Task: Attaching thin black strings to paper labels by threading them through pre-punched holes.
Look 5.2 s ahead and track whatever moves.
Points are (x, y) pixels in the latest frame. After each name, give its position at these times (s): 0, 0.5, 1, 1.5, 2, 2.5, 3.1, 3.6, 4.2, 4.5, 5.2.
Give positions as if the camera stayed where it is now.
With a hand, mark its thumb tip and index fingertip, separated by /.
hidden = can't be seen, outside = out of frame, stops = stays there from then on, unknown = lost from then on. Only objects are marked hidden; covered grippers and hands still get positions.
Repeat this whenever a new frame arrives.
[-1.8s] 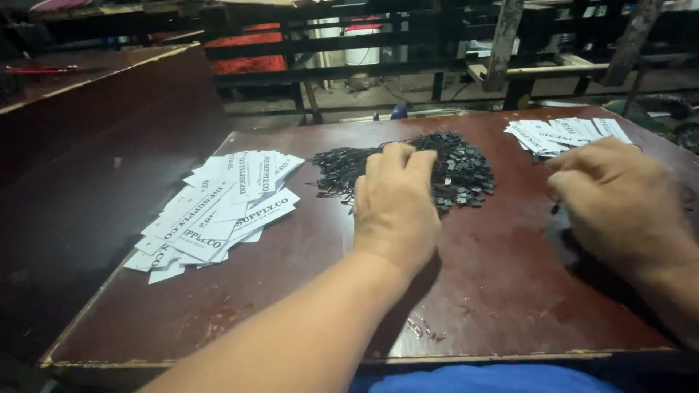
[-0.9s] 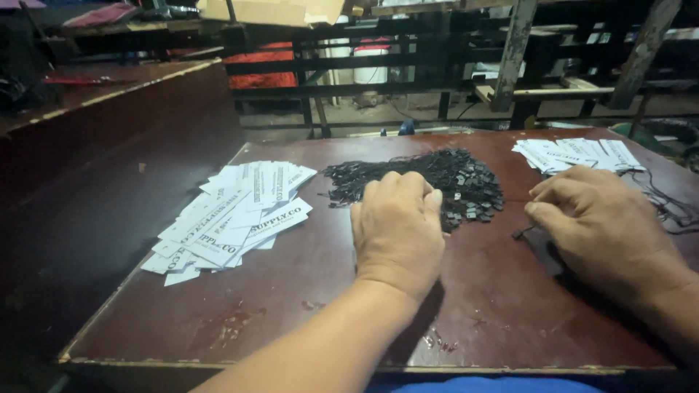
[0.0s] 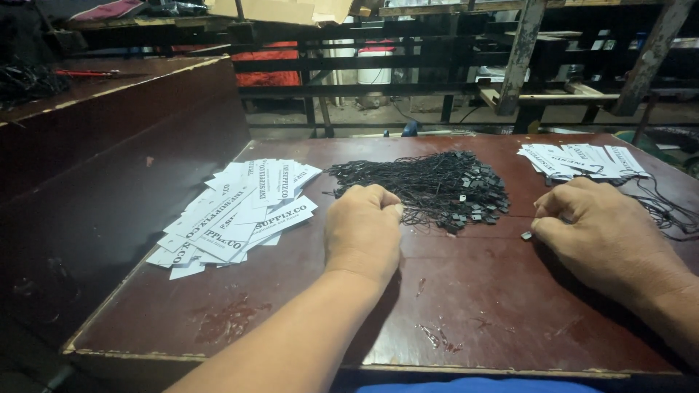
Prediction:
thin black string with plastic tab: (497, 215) (491, 210) (490, 212) (435, 232) (439, 229) (437, 224) (443, 223) stops
white printed paper label: hidden hidden hidden hidden hidden hidden hidden hidden hidden (236, 199) (396, 247)
left hand: (395, 207)/(400, 212) (390, 211)/(398, 204) (395, 201)/(405, 203) (415, 223)/(430, 195) (432, 221)/(436, 196) (426, 211)/(431, 198) (239, 142)/(231, 129) (203, 59)/(211, 85) (224, 209)/(208, 203) (222, 206)/(210, 202) (374, 245)/(389, 225)
right hand: (539, 227)/(537, 229) (539, 218)/(539, 223) (556, 221)/(532, 206) (430, 245)/(429, 224) (438, 240)/(446, 241) (439, 233)/(450, 239) (449, 223)/(456, 233) (451, 222)/(456, 234) (449, 225)/(455, 237) (449, 227)/(457, 238) (451, 225)/(457, 229)

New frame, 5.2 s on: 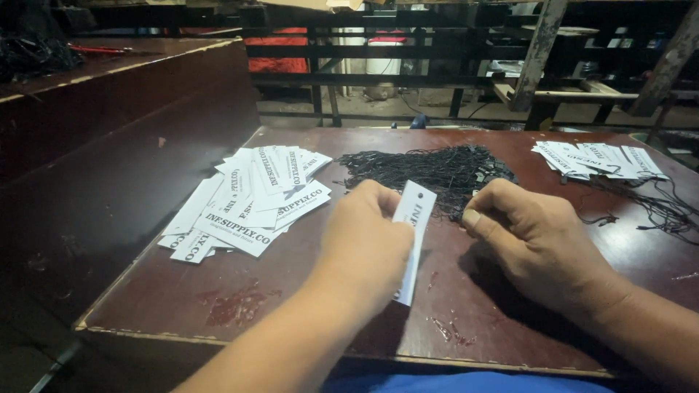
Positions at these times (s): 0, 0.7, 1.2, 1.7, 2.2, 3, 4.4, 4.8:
white printed paper label: (413, 240) (434, 255) (427, 253) (426, 254) (427, 260) stops
left hand: (390, 237)/(406, 217) (438, 229)/(458, 226) (436, 208)/(452, 215) (439, 212)/(454, 218) (440, 223)/(456, 231) (441, 223)/(454, 231) (441, 222)/(462, 230) (440, 227)/(466, 227)
right hand: (468, 219)/(474, 224) (453, 234)/(458, 236) (449, 228)/(456, 239) (450, 233)/(450, 241) (443, 237)/(446, 241) (450, 230)/(454, 240) (441, 241)/(448, 249) (454, 227)/(459, 239)

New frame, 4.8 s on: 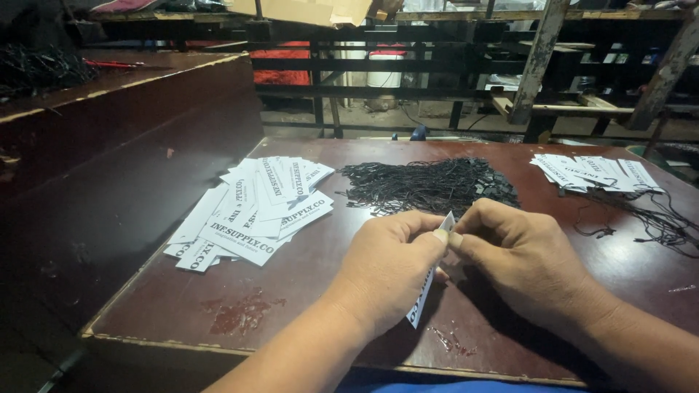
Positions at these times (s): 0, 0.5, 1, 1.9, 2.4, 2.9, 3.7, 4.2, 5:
white printed paper label: (428, 273) (429, 273) (428, 275) (429, 275) (433, 277) (475, 293) (478, 293) (483, 280) (498, 224)
left hand: (439, 239)/(465, 239) (443, 237)/(464, 238) (441, 239)/(465, 241) (444, 238)/(464, 242) (448, 233)/(461, 245) (441, 236)/(440, 246) (441, 238)/(439, 246) (429, 232)/(424, 247) (426, 230)/(424, 245)
right hand: (453, 239)/(458, 250) (447, 244)/(452, 257) (441, 255)/(451, 263) (457, 236)/(460, 247) (455, 238)/(460, 249) (446, 246)/(447, 256) (447, 243)/(447, 260) (437, 279)/(433, 255) (451, 245)/(448, 271)

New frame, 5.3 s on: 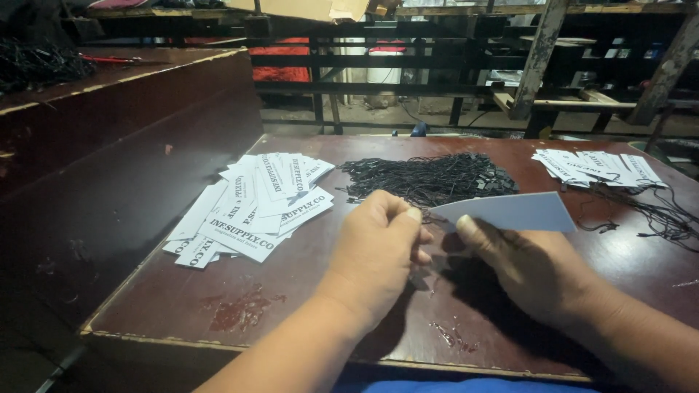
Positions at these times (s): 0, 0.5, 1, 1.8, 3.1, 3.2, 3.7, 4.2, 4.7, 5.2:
thin black string with plastic tab: (426, 212) (424, 210) (420, 219) (465, 235) (478, 223) (478, 223) (482, 227) (490, 229) stops
white printed paper label: (506, 213) (514, 201) (505, 202) (534, 179) (548, 159) (537, 162) (541, 157) (562, 151) (560, 154) (584, 138)
left hand: (415, 215)/(416, 227) (398, 207)/(397, 217) (399, 205)/(391, 213) (443, 254)/(433, 258) (432, 237)/(417, 264) (432, 238)/(417, 264) (431, 247)/(426, 265) (430, 249)/(431, 266) stops
right hand: (468, 226)/(444, 248) (472, 214)/(483, 248) (468, 218)/(473, 254) (490, 191)/(483, 217) (525, 189)/(530, 183) (524, 184)/(524, 174) (528, 182)/(539, 179) (546, 184)/(554, 170) (549, 194)/(567, 174) (560, 174)/(570, 175)

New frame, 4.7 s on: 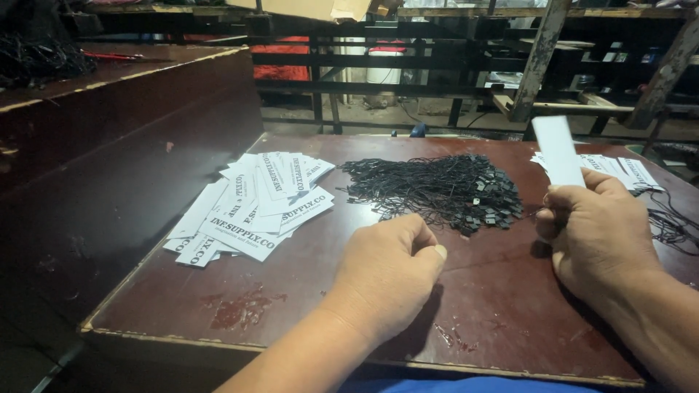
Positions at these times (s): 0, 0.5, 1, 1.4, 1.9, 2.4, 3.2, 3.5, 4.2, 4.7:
thin black string with plastic tab: (491, 231) (493, 232) (497, 231) (499, 232) (579, 239) (593, 234) hidden hidden hidden hidden
white printed paper label: (560, 156) (584, 141) (615, 145) (586, 153) (667, 146) (636, 176) hidden hidden hidden hidden
right hand: (549, 196)/(567, 176) (560, 176)/(570, 177) (577, 175)/(555, 168) (565, 178)/(572, 178) (640, 164)/(667, 158) (643, 179)/(656, 165) (531, 218)/(523, 203) (515, 228)/(516, 220) (523, 231)/(533, 235) (530, 232)/(531, 228)

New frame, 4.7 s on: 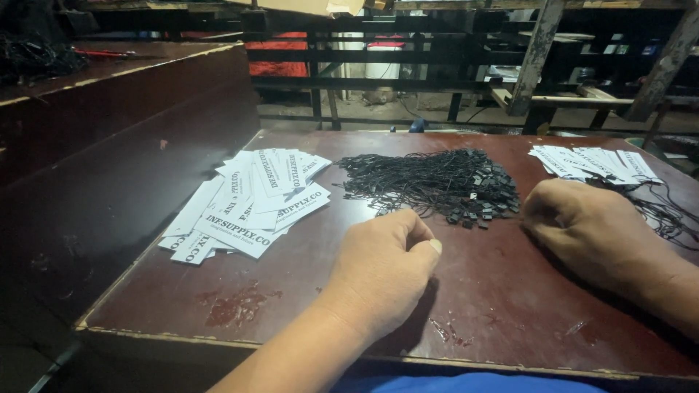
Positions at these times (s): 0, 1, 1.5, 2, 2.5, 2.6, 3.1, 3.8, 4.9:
thin black string with plastic tab: hidden (512, 223) (514, 228) (520, 233) (538, 252) (525, 251) (514, 244) (512, 245) (501, 242)
left hand: (424, 248)/(432, 260) (424, 247)/(432, 259) (424, 247)/(433, 260) (424, 248)/(434, 261) (426, 249)/(436, 260) (435, 251)/(439, 259) (502, 261)/(531, 220) (507, 271)/(536, 229) (495, 243)/(490, 248)
right hand: (527, 225)/(528, 221) (524, 217)/(521, 220) (540, 236)/(522, 237) (566, 245)/(553, 250) (543, 251)/(539, 243) (532, 252)/(521, 251) (529, 262)/(522, 253) (523, 255)/(520, 254) (515, 254)/(505, 232)

